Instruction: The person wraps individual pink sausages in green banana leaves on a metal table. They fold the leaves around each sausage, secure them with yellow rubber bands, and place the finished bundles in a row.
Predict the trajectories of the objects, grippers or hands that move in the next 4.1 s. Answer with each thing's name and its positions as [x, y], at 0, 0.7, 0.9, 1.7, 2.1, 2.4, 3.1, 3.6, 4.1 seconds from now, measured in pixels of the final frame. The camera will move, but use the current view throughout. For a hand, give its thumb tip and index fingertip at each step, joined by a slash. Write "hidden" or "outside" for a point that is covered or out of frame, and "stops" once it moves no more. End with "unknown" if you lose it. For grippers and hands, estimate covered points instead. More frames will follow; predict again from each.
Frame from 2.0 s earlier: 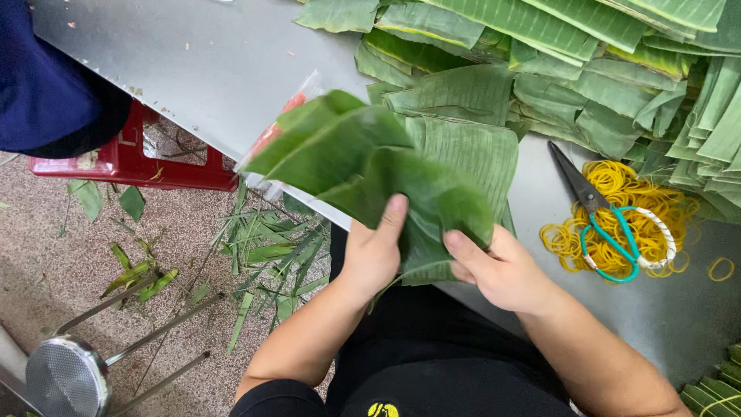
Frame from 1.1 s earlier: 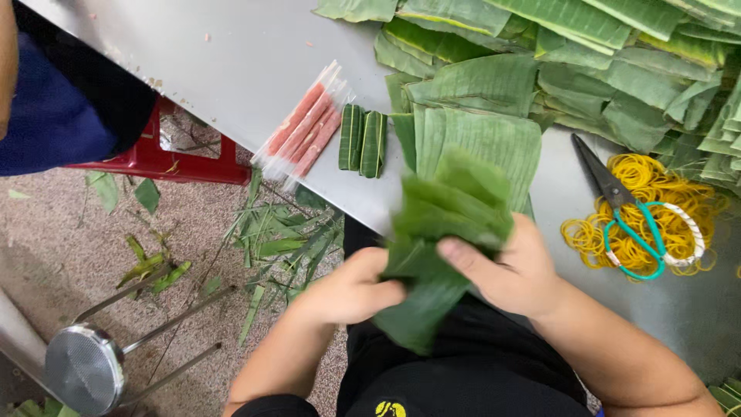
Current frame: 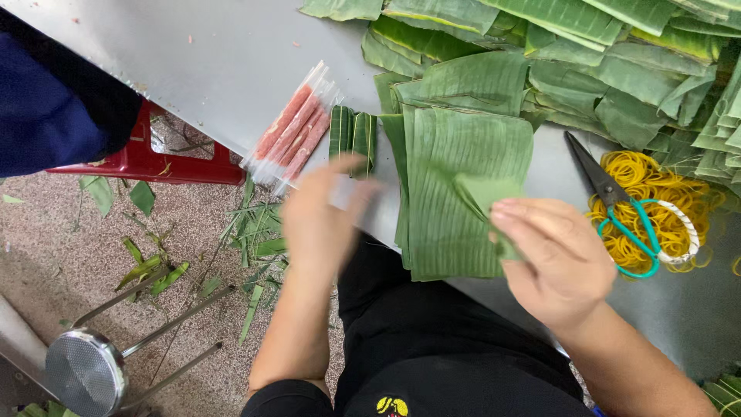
torn banana leaf pieces: [480, 206] [466, 195] [466, 193] [468, 197] [465, 186] [467, 173] [457, 222] [464, 209] [470, 209]
pink sausage in plastic: hidden [366, 211] [444, 220] [464, 225] hidden hidden hidden hidden hidden
left hand: [370, 187]/[356, 167] [394, 221]/[390, 191] [419, 217]/[433, 212] [450, 250]/[460, 226] [451, 229]/[455, 205] [453, 190]/[458, 170] [427, 279]/[447, 256] [452, 222]/[456, 187] [462, 222]/[458, 200]
right hand: [491, 234]/[483, 212] [450, 257]/[448, 213] [488, 232]/[473, 232] [478, 253]/[475, 227] [478, 228]/[476, 201] [477, 200]/[481, 179] [471, 252]/[468, 224] [478, 229]/[478, 205] [475, 228]/[482, 203]

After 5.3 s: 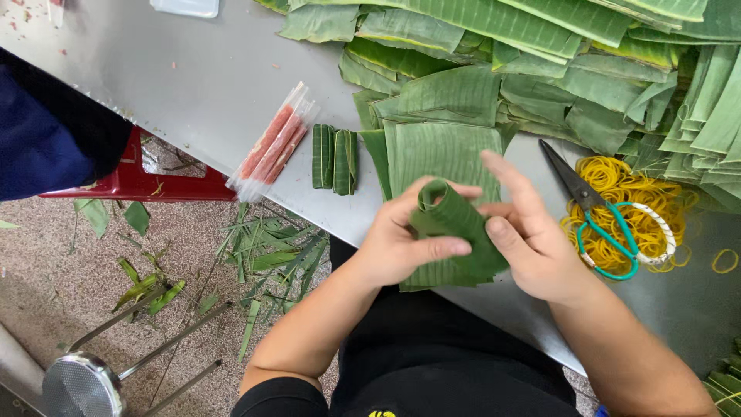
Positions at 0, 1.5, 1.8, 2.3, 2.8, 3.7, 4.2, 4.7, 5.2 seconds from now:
banana leaf wrapper: [454, 226] [472, 264] [470, 273] [467, 285] [495, 286] [480, 287] [450, 285] [436, 242] [415, 241]
yellow rubber band: hidden hidden hidden hidden hidden hidden [496, 243] [424, 242] [433, 230]
left hand: [466, 254]/[469, 201] [444, 278]/[481, 235] [443, 280]/[493, 274] [454, 319]/[471, 245] [483, 322]/[489, 247] [467, 345]/[465, 235] [439, 362]/[462, 228] [419, 302]/[434, 194] [449, 275]/[381, 202]
right hand: [489, 229]/[482, 172] [458, 279]/[456, 261] [447, 295]/[451, 265] [480, 254]/[461, 242] [521, 253]/[491, 243] [594, 269]/[592, 255] [488, 251]/[471, 241] [445, 295]/[446, 288] [534, 243]/[486, 229]

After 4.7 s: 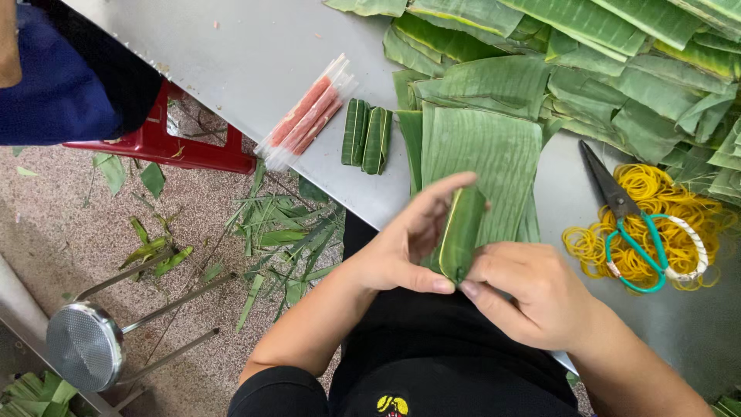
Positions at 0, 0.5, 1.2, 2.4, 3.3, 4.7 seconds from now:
banana leaf wrapper: [460, 234] [440, 230] [474, 256] [357, 142] [361, 151] [361, 151]
yellow rubber band: [449, 232] [461, 220] [496, 277] hidden hidden hidden
left hand: [442, 291]/[463, 184] [473, 267]/[413, 186] [479, 308]/[477, 196] [383, 173]/[373, 130] [426, 120]/[445, 112] [418, 129]/[436, 123]
right hand: [465, 287]/[467, 281] [566, 242]/[516, 223] [494, 279]/[462, 226] outside [552, 179]/[533, 167] [610, 124]/[593, 128]

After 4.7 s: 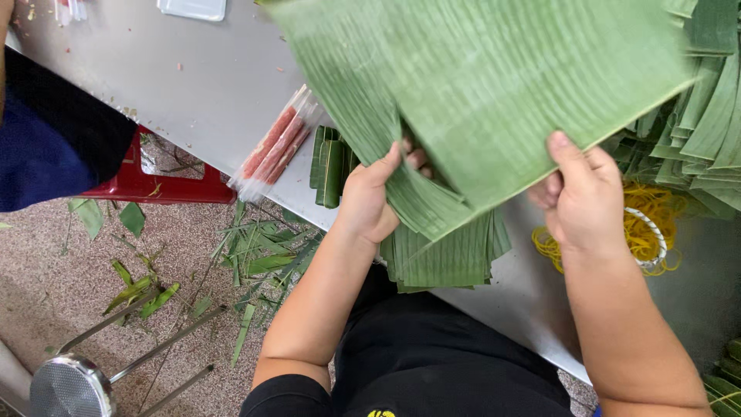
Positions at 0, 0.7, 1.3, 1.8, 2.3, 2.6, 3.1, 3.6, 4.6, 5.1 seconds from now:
large banana leaf: [509, 93] [683, 30] hidden hidden hidden hidden hidden hidden hidden hidden
torn banana leaf strip: hidden [172, 187] [445, 291] [458, 288] [467, 194] [448, 196] [450, 203] [450, 203] [455, 203] [453, 195]
pink sausage in plastic: hidden hidden hidden hidden hidden [291, 122] [402, 227] [433, 248] [451, 233] hidden
left hand: [390, 147]/[406, 141] [225, 196]/[217, 148] [402, 206]/[454, 215] [464, 298]/[466, 285] [295, 141]/[271, 113] [290, 142]/[275, 127] [399, 229]/[409, 220] [406, 239]/[418, 239] [432, 274]/[429, 236] [446, 243]/[446, 226]
right hand: [562, 133]/[548, 137] outside/[589, 19] [457, 306]/[423, 260] [475, 256]/[481, 250] [467, 271]/[443, 249] [443, 270]/[418, 248] [455, 260]/[446, 229] [485, 257]/[477, 265] [472, 260]/[474, 231] [463, 251]/[464, 231]

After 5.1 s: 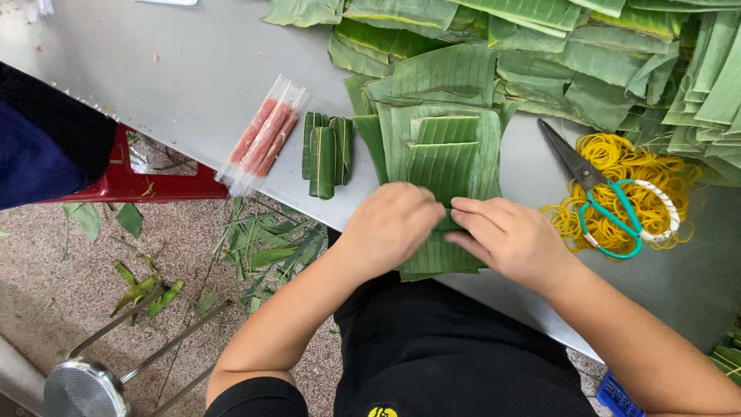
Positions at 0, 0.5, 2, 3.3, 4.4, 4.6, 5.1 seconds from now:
torn banana leaf strip: [443, 176] [442, 160] [441, 197] hidden hidden hidden hidden
banana leaf wrapper: [396, 156] [396, 156] [396, 156] [441, 149] [424, 218] [423, 220] [435, 242]
left hand: [438, 227]/[436, 210] [440, 208]/[436, 185] [437, 205]/[434, 187] [436, 174]/[433, 130] [429, 235]/[435, 190] [430, 236]/[427, 191] [435, 286]/[432, 193]
right hand: [457, 234]/[457, 214] [453, 214]/[450, 190] [453, 234]/[451, 207] [461, 180]/[450, 144] [445, 239]/[443, 177] [440, 274]/[419, 228] [447, 276]/[438, 219]

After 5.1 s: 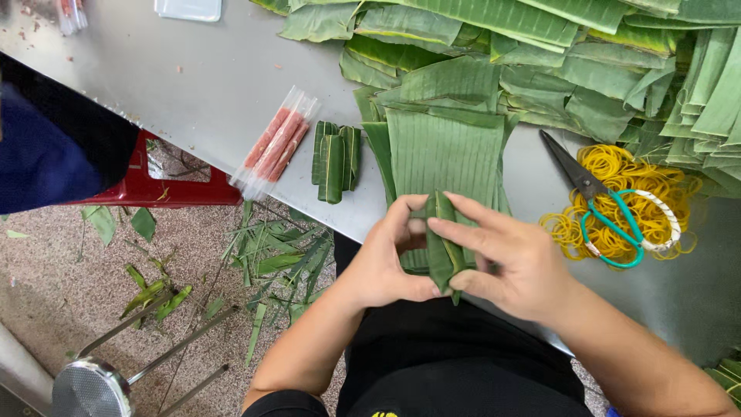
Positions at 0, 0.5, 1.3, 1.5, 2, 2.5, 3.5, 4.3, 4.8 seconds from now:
banana leaf wrapper: [443, 243] [463, 282] [468, 281] [472, 284] [458, 262] [442, 255] [430, 257] [390, 201] [454, 281]
yellow rubber band: hidden hidden hidden hidden hidden [554, 231] hidden [419, 253] [493, 241]
left hand: [440, 291]/[438, 201] [436, 291]/[479, 251] [455, 302]/[472, 238] [466, 314]/[469, 239] [461, 301]/[448, 215] [451, 294]/[427, 202] [423, 313]/[451, 212] [382, 229]/[413, 173] [475, 301]/[428, 243]
right hand: [452, 281]/[443, 226] [451, 294]/[445, 273] [472, 249]/[461, 241] [472, 249]/[467, 247] [541, 225]/[542, 209] [562, 229]/[564, 222] [467, 251]/[469, 246] [457, 319]/[459, 293] [477, 268]/[463, 214]

